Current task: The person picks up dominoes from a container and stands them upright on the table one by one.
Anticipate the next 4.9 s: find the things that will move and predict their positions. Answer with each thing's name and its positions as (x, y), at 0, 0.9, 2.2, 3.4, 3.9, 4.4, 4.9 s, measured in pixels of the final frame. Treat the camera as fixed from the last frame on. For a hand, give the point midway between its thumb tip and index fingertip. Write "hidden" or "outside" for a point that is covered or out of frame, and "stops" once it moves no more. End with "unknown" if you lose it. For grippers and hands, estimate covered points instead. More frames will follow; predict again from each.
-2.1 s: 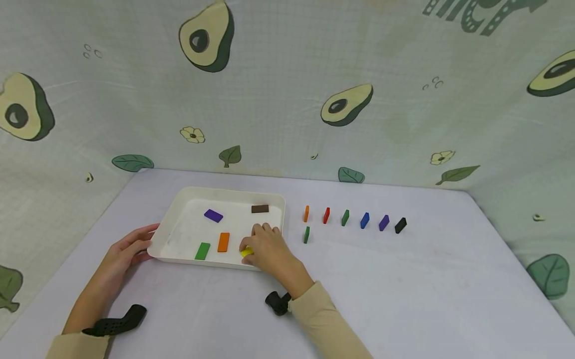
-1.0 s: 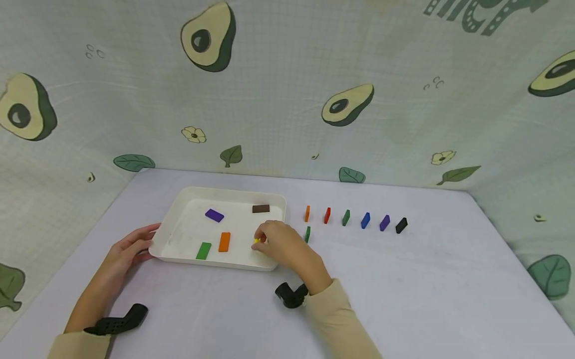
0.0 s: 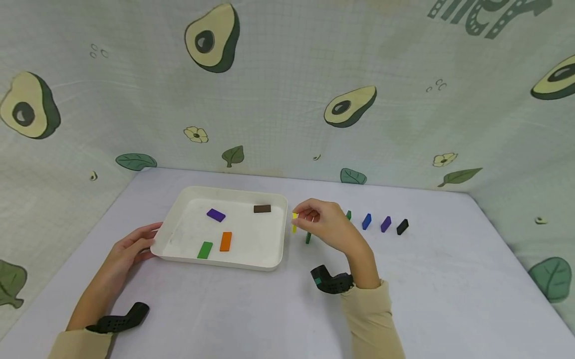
yellow domino: (295, 222) (326, 221) (329, 236) stops
right hand: (295, 221) (330, 220) (333, 235) (330, 229) (313, 223) (290, 223) (266, 228)

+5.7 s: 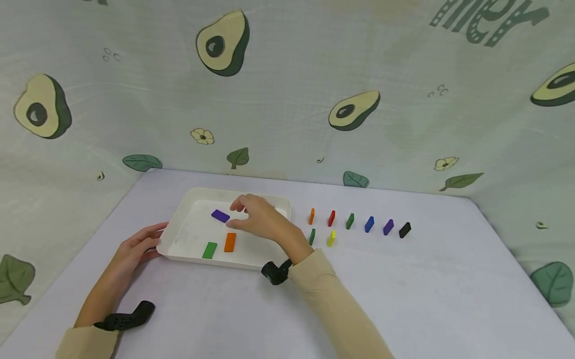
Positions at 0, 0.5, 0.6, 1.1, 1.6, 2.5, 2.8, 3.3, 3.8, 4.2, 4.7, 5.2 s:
purple domino: (220, 215) (220, 215) (220, 215) (220, 215) (221, 214) (224, 214) (226, 214) (229, 215) (233, 217) (234, 215) (246, 222) (263, 224)
right hand: (228, 220) (217, 217) (216, 218) (226, 219) (225, 221) (230, 218) (232, 218) (233, 216) (236, 216) (239, 214) (252, 222) (271, 226)

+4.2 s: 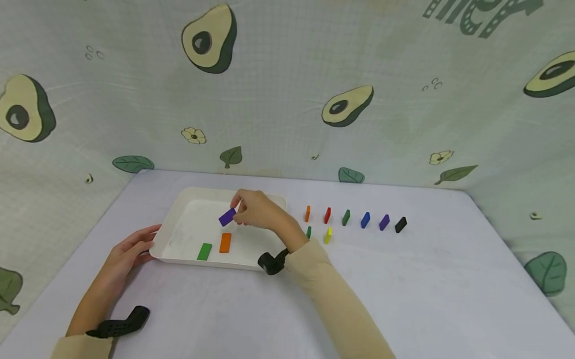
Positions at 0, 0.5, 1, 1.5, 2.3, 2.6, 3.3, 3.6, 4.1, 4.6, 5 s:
purple domino: (227, 216) (239, 223) (256, 226) (276, 221) (305, 215) (312, 214) (325, 214) (331, 214) (340, 216) (344, 219) (346, 225)
right hand: (232, 215) (245, 223) (265, 227) (284, 223) (315, 218) (322, 218) (335, 217) (341, 217) (351, 218) (354, 220) (354, 224)

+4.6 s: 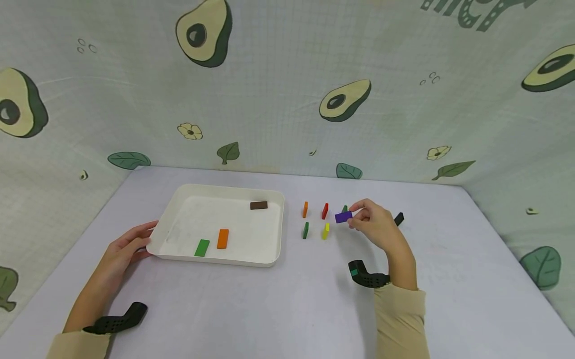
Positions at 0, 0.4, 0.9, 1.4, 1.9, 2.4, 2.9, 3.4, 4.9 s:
purple domino: (343, 216) (345, 222) (347, 229) (346, 233) stops
right hand: (353, 217) (353, 222) (355, 229) (353, 234) (350, 233) (350, 233) (350, 233) (349, 234) (290, 230)

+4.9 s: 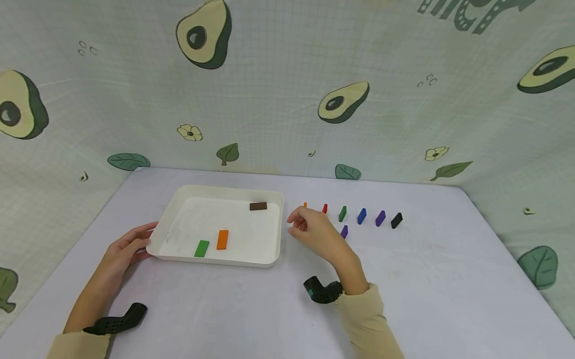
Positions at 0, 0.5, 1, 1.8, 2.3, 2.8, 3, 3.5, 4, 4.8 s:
orange domino: (223, 239) (223, 239) (223, 239) (222, 239) (222, 239) (222, 240) (223, 240) (223, 241) (225, 241) (239, 243)
right hand: (290, 230) (260, 239) (239, 247) (222, 244) (220, 239) (220, 240) (221, 241) (221, 242) (225, 242) (239, 245)

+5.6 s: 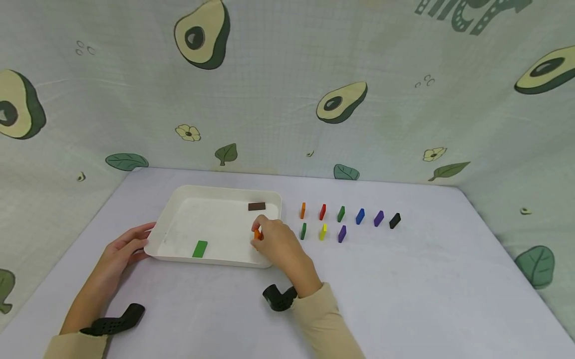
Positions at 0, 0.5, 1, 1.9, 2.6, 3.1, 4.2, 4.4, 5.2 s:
orange domino: (258, 234) (272, 230) (282, 225) (313, 219) (344, 215) (361, 219) (366, 229) (365, 231) (362, 235)
right hand: (253, 239) (270, 232) (284, 228) (318, 223) (353, 216) (368, 220) (372, 230) (372, 232) (369, 235)

